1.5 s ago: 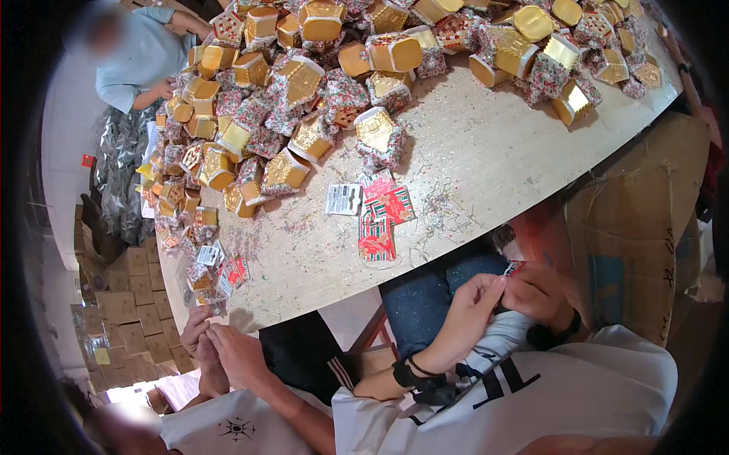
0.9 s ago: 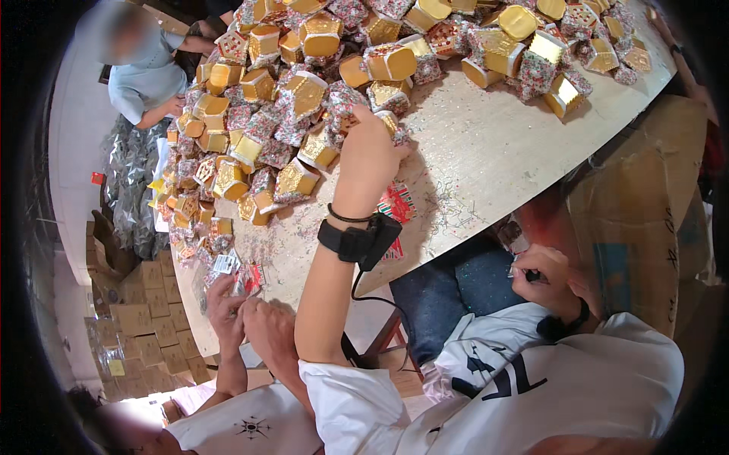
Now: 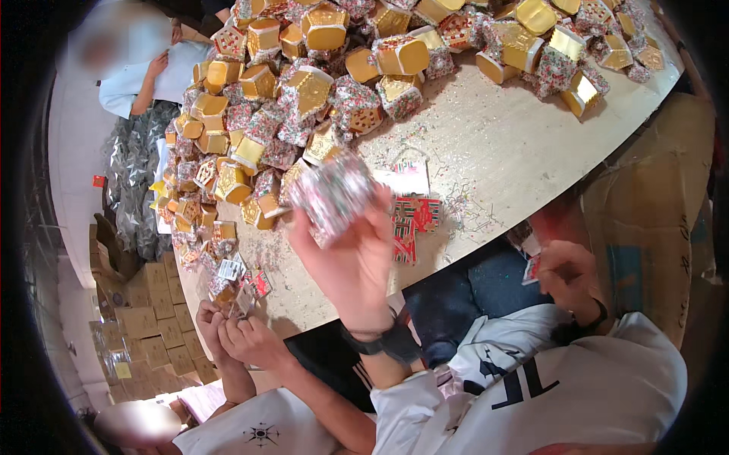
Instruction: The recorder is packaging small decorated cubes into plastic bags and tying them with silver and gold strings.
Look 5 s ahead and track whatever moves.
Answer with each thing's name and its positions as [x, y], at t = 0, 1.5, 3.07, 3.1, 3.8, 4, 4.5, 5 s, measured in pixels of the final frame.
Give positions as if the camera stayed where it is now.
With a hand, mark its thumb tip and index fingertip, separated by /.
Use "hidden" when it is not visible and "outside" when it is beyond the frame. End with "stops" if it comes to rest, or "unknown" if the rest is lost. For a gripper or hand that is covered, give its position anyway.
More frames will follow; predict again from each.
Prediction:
gingerbread house ornament: [334, 197] [449, 308] [469, 298] [469, 296] [483, 273] [487, 267] [540, 273] [538, 259]
red striped hang tag: [532, 270] [513, 307] [510, 279] [514, 279] hidden hidden hidden hidden
bunch of tagged house ornaments: [524, 239] [524, 239] hidden hidden hidden hidden hidden [576, 216]
left hand: [286, 216]/[330, 170] [441, 325]/[431, 288] [480, 310]/[442, 282] [480, 310]/[442, 282] [482, 276]/[469, 261] [476, 270]/[477, 250] [538, 288]/[530, 258] [533, 274]/[519, 244]
right hand: [540, 272]/[543, 271] [489, 315]/[495, 308] [514, 303]/[515, 297] [514, 304]/[514, 300] [501, 283]/[510, 258] [524, 292]/[515, 241] [549, 217]/[540, 211] [595, 200]/[585, 202]

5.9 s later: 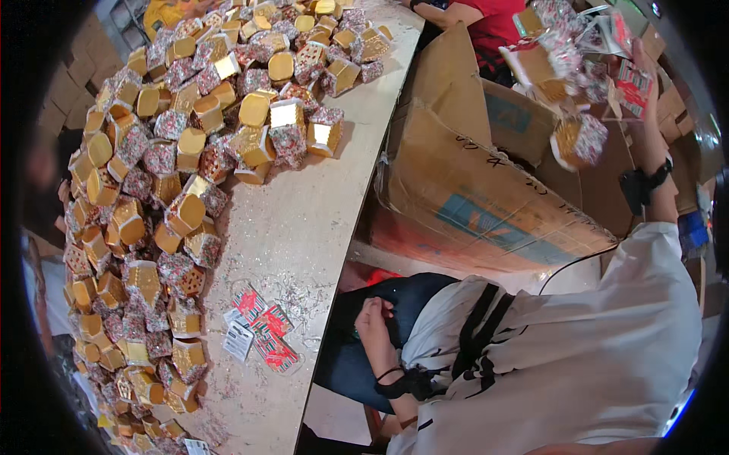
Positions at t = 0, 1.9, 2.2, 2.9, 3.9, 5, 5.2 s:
bunch of red striped paper tags: [261, 328] [261, 328] [263, 338] [267, 326] [298, 353] [349, 368] [351, 375]
right hand: [638, 42]/[618, 33] [300, 314]/[287, 305] [275, 344]/[265, 331] [240, 291]/[233, 281] [211, 238]/[196, 240] [366, 353]/[344, 359] [363, 349]/[337, 352]

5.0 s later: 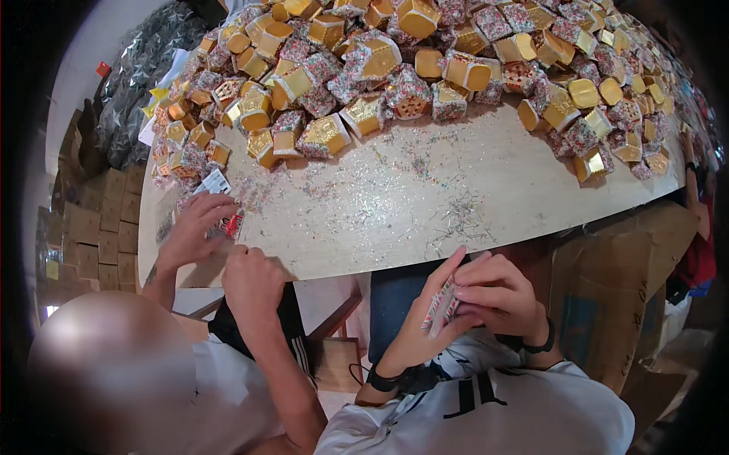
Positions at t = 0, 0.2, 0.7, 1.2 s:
left hand: [480, 323]/[462, 253] [443, 341]/[458, 268] [466, 308]/[443, 281] [484, 323]/[447, 285]
right hand: [460, 308]/[457, 294] [461, 303]/[460, 284] [465, 296]/[457, 272] [463, 302]/[461, 284]

